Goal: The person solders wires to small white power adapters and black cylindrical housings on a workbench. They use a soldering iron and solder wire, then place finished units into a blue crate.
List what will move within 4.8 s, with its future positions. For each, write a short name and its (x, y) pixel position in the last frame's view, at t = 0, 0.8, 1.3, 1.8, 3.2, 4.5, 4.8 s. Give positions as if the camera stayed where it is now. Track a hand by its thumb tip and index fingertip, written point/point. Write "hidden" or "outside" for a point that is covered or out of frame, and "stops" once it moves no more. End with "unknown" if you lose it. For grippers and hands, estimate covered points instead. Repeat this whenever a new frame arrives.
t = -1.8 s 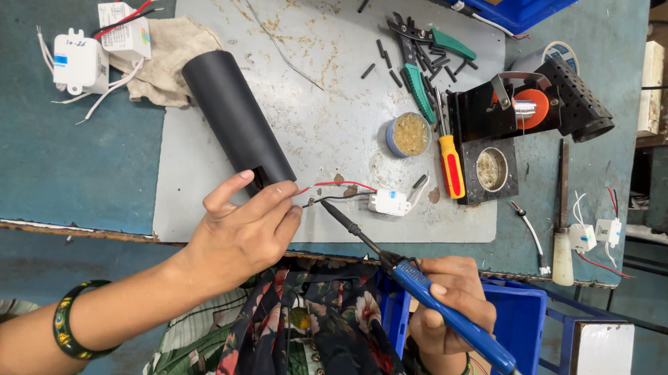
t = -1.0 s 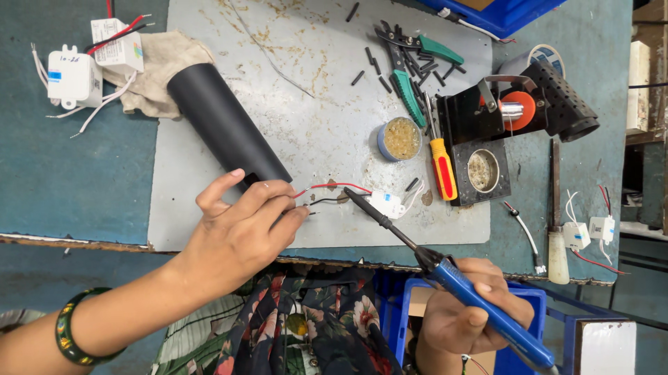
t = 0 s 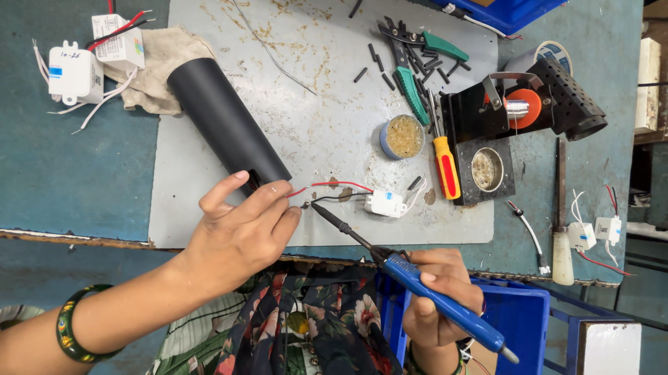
blue soldering iron: (409, 278) (404, 276) (416, 279) (406, 279) (434, 281) (440, 282) (456, 283)
right hand: (421, 299)/(436, 277) (412, 296)/(423, 272) (425, 299)/(442, 276) (413, 297)/(425, 272) (449, 310)/(465, 282) (458, 313)/(474, 288) (483, 316)/(491, 298)

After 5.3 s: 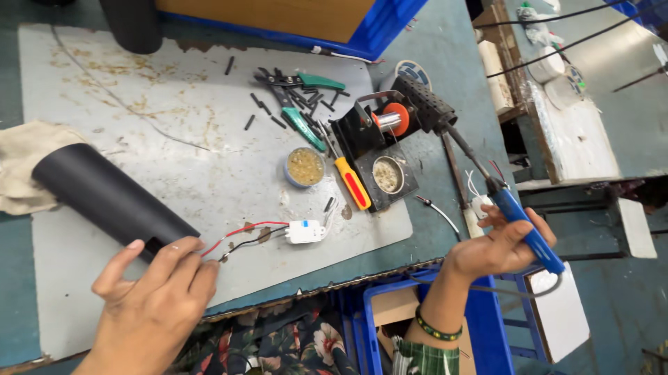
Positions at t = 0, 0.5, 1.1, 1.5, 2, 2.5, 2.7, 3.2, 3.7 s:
blue soldering iron: (504, 200) (473, 154) (449, 144) stops
black cylindrical housing: (117, 203) (126, 209) (133, 205) (128, 209) (110, 215) (112, 211) (116, 212) (109, 222) (152, 227)
small white power adapter: (305, 231) (305, 231) (305, 231) (310, 237) (323, 247) (326, 252) (325, 252) (313, 261) (329, 243)
left hand: (200, 275)/(205, 267) (200, 289)/(211, 274) (204, 285)/(213, 269) (205, 287)/(215, 275) (211, 277)/(210, 259) (207, 276)/(214, 270) (210, 275)/(213, 280) (188, 311)/(198, 256) (180, 260)/(183, 200)
right hand: (531, 231)/(529, 214) (496, 166)/(496, 159) (369, 215)/(377, 202) (301, 249)/(300, 223) (317, 252)/(319, 257) (316, 262)/(318, 280) (316, 263)/(318, 281) (307, 264)/(316, 272) (323, 250)/(342, 224)

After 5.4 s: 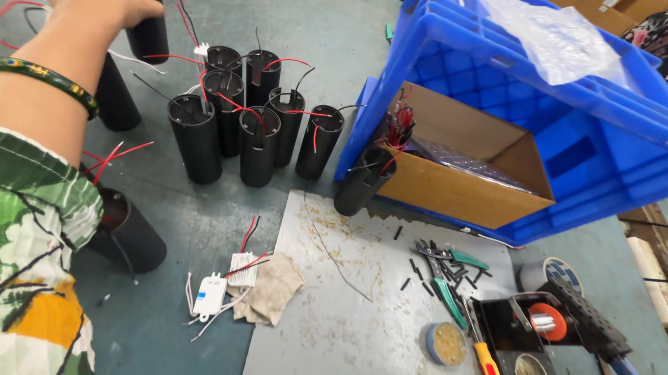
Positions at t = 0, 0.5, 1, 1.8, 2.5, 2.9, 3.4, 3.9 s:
black cylindrical housing: (364, 181) (364, 181) (364, 181) (336, 240) (341, 297) (336, 261) (363, 335) (363, 328)

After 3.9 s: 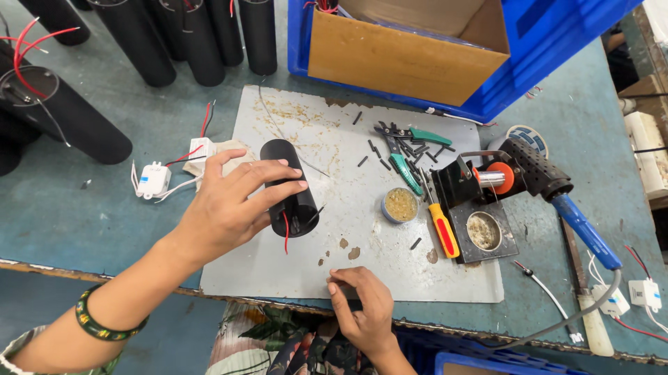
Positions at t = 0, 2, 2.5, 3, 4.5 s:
black cylindrical housing: (288, 187) (262, 158) stops
right hand: (330, 284)/(335, 272) (338, 298)/(341, 290) (335, 300)/(339, 291) (338, 297)/(341, 286) (373, 307)/(388, 272)

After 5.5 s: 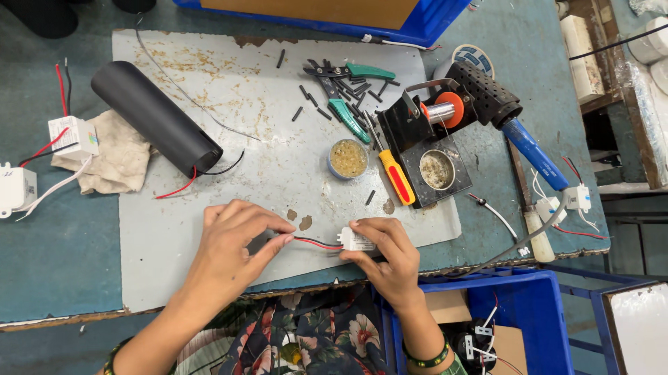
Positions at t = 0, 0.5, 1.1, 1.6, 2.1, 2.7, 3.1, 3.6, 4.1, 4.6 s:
left hand: (290, 242)/(288, 231) (284, 240)/(282, 221) (279, 241)/(278, 231) (280, 244)/(275, 235) (281, 241)/(284, 232) (286, 244)/(283, 240) (286, 242)/(279, 241) (247, 243)/(247, 236) (282, 231)/(281, 227) (288, 233)/(283, 227)
right hand: (340, 253)/(358, 224) (337, 245)/(355, 213) (321, 244)/(321, 232) (313, 241)/(316, 237) (315, 241)/(319, 236) (316, 240)/(320, 236) (316, 241)/(319, 237) (318, 247)/(321, 243) (314, 246)/(321, 238) (303, 241)/(306, 234)

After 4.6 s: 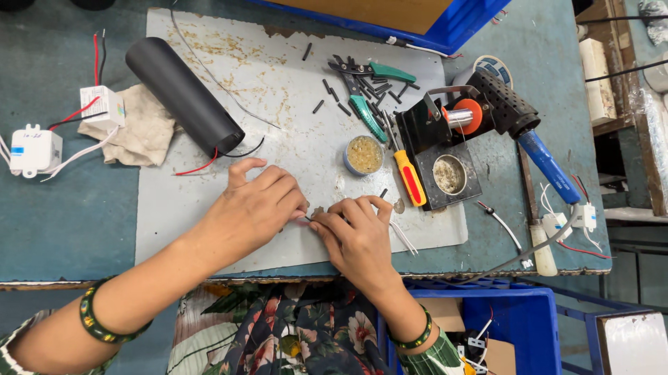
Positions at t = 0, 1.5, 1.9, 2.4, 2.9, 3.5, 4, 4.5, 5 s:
small white power adapter: (365, 224) (368, 224) (368, 225) (367, 227) (365, 228) (367, 231) (372, 222) (463, 190) (440, 142)
left hand: (300, 215)/(295, 209) (293, 214)/(299, 210) (281, 202)/(288, 199) (287, 230)/(289, 222) (269, 238)/(285, 224) (251, 233)/(266, 219) (210, 176)/(217, 158) (207, 180)/(210, 163) (202, 179)/(203, 167)
right hand: (313, 224)/(317, 218) (315, 215)/(321, 211) (320, 222)/(327, 211) (325, 234)/(324, 224) (316, 241)/(312, 228) (328, 241)/(329, 226) (365, 236)/(363, 215) (451, 202)/(446, 180) (434, 155)/(421, 134)

